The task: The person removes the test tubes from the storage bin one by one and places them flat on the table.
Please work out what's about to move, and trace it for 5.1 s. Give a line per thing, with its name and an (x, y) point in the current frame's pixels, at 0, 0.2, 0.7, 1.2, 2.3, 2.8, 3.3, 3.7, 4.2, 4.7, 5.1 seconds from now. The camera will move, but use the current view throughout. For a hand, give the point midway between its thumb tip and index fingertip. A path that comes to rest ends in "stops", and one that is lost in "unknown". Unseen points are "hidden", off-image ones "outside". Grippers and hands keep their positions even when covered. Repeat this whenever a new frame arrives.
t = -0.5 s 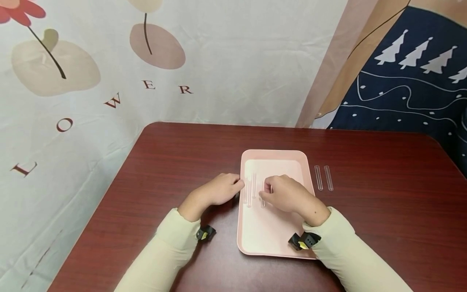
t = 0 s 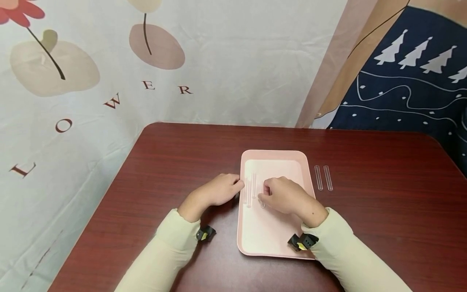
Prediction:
clear test tube: (262, 195) (262, 195) (261, 195) (261, 195) (264, 194) (261, 189) (261, 183) (266, 178) (271, 173) (276, 169) (284, 166)
right hand: (259, 198) (259, 198) (259, 199) (259, 199) (262, 198) (261, 195) (263, 192) (268, 187) (272, 183) (276, 179) (283, 177)

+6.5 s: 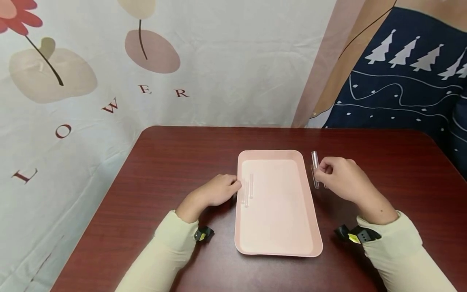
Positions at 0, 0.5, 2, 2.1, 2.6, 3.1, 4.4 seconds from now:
clear test tube: (316, 165) (325, 168) (329, 175) (329, 175) (328, 176) (326, 176) (323, 176)
right hand: (312, 175) (322, 177) (328, 181) (327, 181) (326, 182) (324, 182) (322, 182)

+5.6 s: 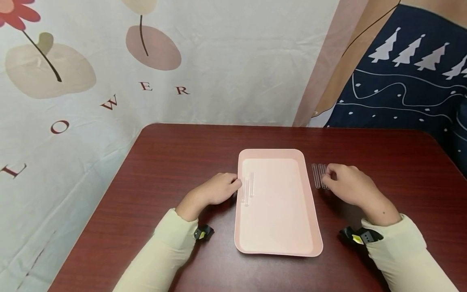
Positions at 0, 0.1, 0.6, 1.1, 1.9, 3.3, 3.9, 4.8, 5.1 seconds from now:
right hand: (320, 179) (320, 178) (316, 177) (313, 178) (296, 175) (251, 180) (249, 185) (248, 189) (248, 190)

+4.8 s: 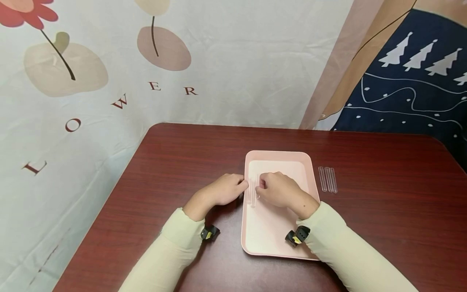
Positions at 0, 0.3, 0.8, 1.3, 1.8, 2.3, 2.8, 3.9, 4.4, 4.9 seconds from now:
clear test tube: (258, 187) (258, 186) (258, 187) (258, 186) (259, 186) (259, 184) (258, 181) (280, 165) (292, 162) (306, 160)
right hand: (255, 190) (254, 191) (256, 191) (257, 191) (258, 191) (259, 191) (259, 190) (279, 178) (289, 174) (301, 172)

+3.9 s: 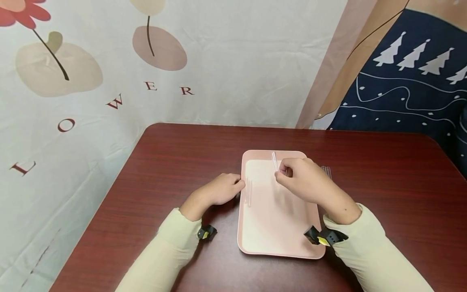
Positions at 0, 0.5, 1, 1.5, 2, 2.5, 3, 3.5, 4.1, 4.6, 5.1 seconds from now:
clear test tube: (276, 165) (288, 161) (302, 159) (312, 162) (320, 167) (326, 168) (332, 171) (335, 174) (335, 177) stops
right hand: (276, 177) (286, 174) (298, 171) (308, 174) (315, 177) (321, 178) (328, 180) (332, 182) stops

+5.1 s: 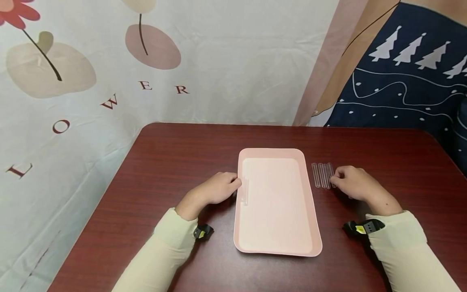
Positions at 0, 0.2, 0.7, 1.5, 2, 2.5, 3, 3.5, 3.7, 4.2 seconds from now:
right hand: (330, 182) (330, 182) (330, 183) (330, 183) (330, 181) (327, 177) (320, 174) (315, 173) (312, 174) (304, 177)

